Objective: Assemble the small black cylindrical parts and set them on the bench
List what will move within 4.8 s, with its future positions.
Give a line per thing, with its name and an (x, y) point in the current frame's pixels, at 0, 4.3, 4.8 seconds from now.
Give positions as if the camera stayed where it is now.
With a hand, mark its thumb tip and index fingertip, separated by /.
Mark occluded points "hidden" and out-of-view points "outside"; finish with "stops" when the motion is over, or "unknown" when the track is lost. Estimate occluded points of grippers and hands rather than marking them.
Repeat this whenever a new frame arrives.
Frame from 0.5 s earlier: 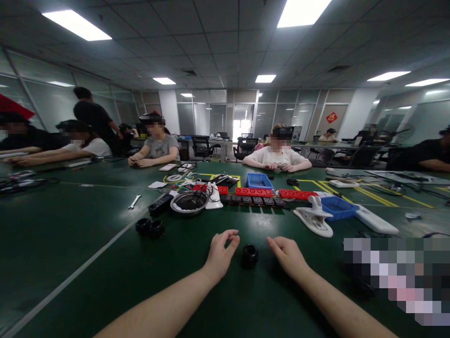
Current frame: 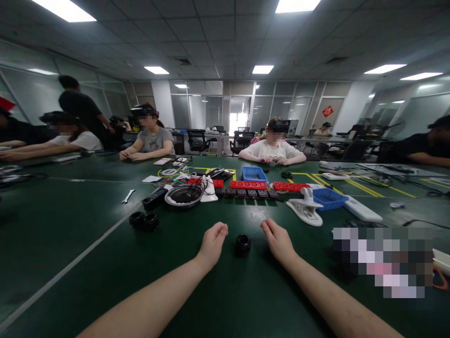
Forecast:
left hand: (227, 224)/(226, 235) (199, 284)/(205, 245) (239, 229)/(239, 215)
right hand: (262, 224)/(262, 231) (293, 279)/(277, 234) (263, 218)/(249, 216)

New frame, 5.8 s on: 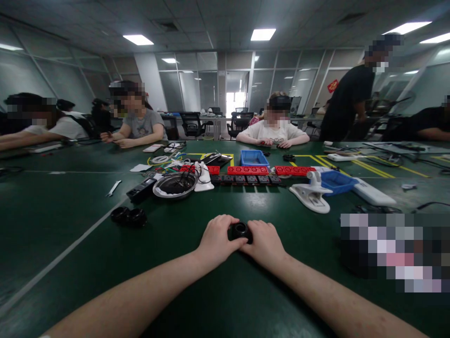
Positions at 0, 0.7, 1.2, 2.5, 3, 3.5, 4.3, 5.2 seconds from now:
right hand: (240, 242)/(248, 234) (240, 247)/(248, 236) (250, 249)/(244, 237) (244, 247)/(246, 233) (254, 244)/(240, 221) (243, 246)/(243, 231) (247, 249)/(239, 235) (245, 255)/(238, 241)

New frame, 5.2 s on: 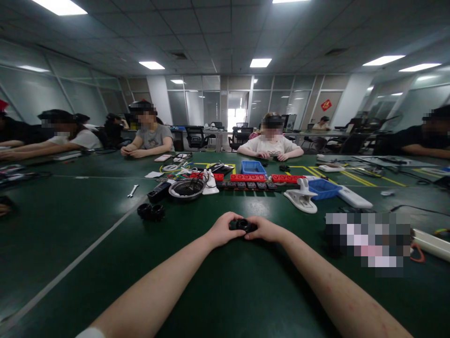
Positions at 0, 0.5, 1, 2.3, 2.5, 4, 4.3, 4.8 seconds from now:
right hand: (246, 239)/(241, 230) (239, 237)/(243, 226) (249, 240)/(244, 231) (240, 237)/(247, 227) (238, 236)/(244, 225) (247, 238)/(247, 230) (238, 234)/(245, 225) (248, 237)/(242, 227)

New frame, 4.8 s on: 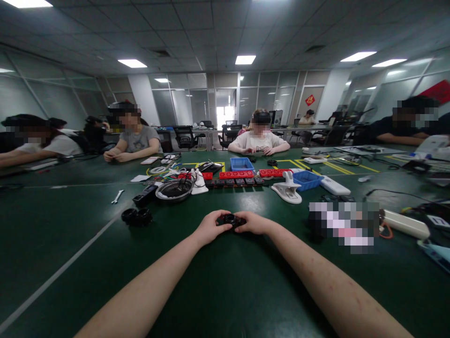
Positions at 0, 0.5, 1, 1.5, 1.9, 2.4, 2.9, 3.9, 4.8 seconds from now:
black cylindrical threaded body: (229, 222) (227, 220) (230, 223) (226, 224) (226, 222) (150, 244) (119, 232) stops
black ring nut: (229, 219) (227, 217) (231, 220) (229, 217) (245, 202) (240, 214) (240, 214) (178, 232) (104, 226)
left hand: (231, 226)/(231, 214) (231, 223)/(227, 215) (232, 227)/(232, 216) (233, 231)/(228, 221) (233, 230)/(227, 221) (159, 248)/(154, 238) (128, 236)/(104, 224) (180, 241)/(184, 228) (117, 229)/(107, 216)
right hand: (236, 231)/(229, 223) (226, 229)/(234, 221) (233, 235)/(232, 226) (226, 222)/(229, 210) (237, 206)/(242, 198) (237, 217)/(238, 201) (236, 217)/(237, 202) (244, 203)/(243, 201) (240, 207)/(240, 204)

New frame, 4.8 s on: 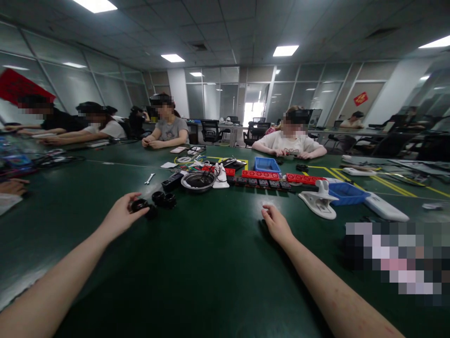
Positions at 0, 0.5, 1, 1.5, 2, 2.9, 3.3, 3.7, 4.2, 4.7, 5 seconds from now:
black ring nut: (139, 204) (145, 207) stops
black cylindrical fitting with ring nut: (354, 247) (354, 247) (354, 247) (354, 247) (354, 247) (354, 247) (354, 247) (354, 247) (329, 232) (246, 228) (247, 233)
left hand: (148, 208)/(142, 195) (155, 211)/(149, 199) (157, 209)/(155, 198) (154, 209)/(152, 200) (153, 213)/(154, 203) (152, 209)/(141, 200) (229, 232)/(232, 206) (243, 236)/(241, 212) (241, 229)/(234, 203) (242, 242)/(241, 209) (243, 244)/(245, 214)
right hand: (263, 210)/(262, 207) (261, 211)/(261, 208) (260, 212)/(260, 209) (260, 212)/(259, 210) (258, 214)/(258, 212) (262, 212)/(261, 209) (307, 170)/(311, 158) (352, 225)/(362, 229) (314, 210)/(316, 210) (246, 231)/(239, 213) (254, 245)/(246, 224)

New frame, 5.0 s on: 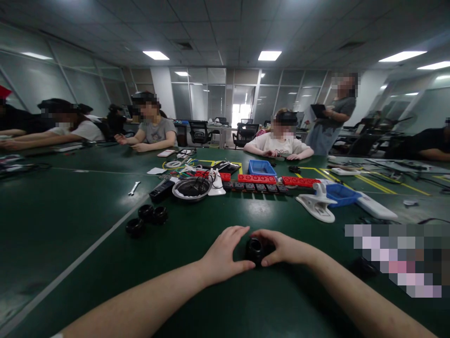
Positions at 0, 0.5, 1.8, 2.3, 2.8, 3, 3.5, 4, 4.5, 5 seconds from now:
left hand: (253, 266)/(251, 228) (260, 272)/(261, 249) (253, 256)/(255, 236) (254, 260)/(250, 242) (255, 264)/(257, 243) (254, 259)/(250, 241) (255, 269)/(259, 242) (255, 263)/(253, 244) (253, 261)/(258, 238) (253, 259)/(252, 241)
right hand: (265, 264)/(252, 238) (262, 278)/(255, 258) (252, 267)/(248, 242) (249, 263)/(258, 252) (259, 270)/(255, 253) (249, 262)/(257, 251) (262, 269)/(251, 255) (253, 269)/(257, 254) (259, 268)/(251, 251) (248, 268)/(252, 247)

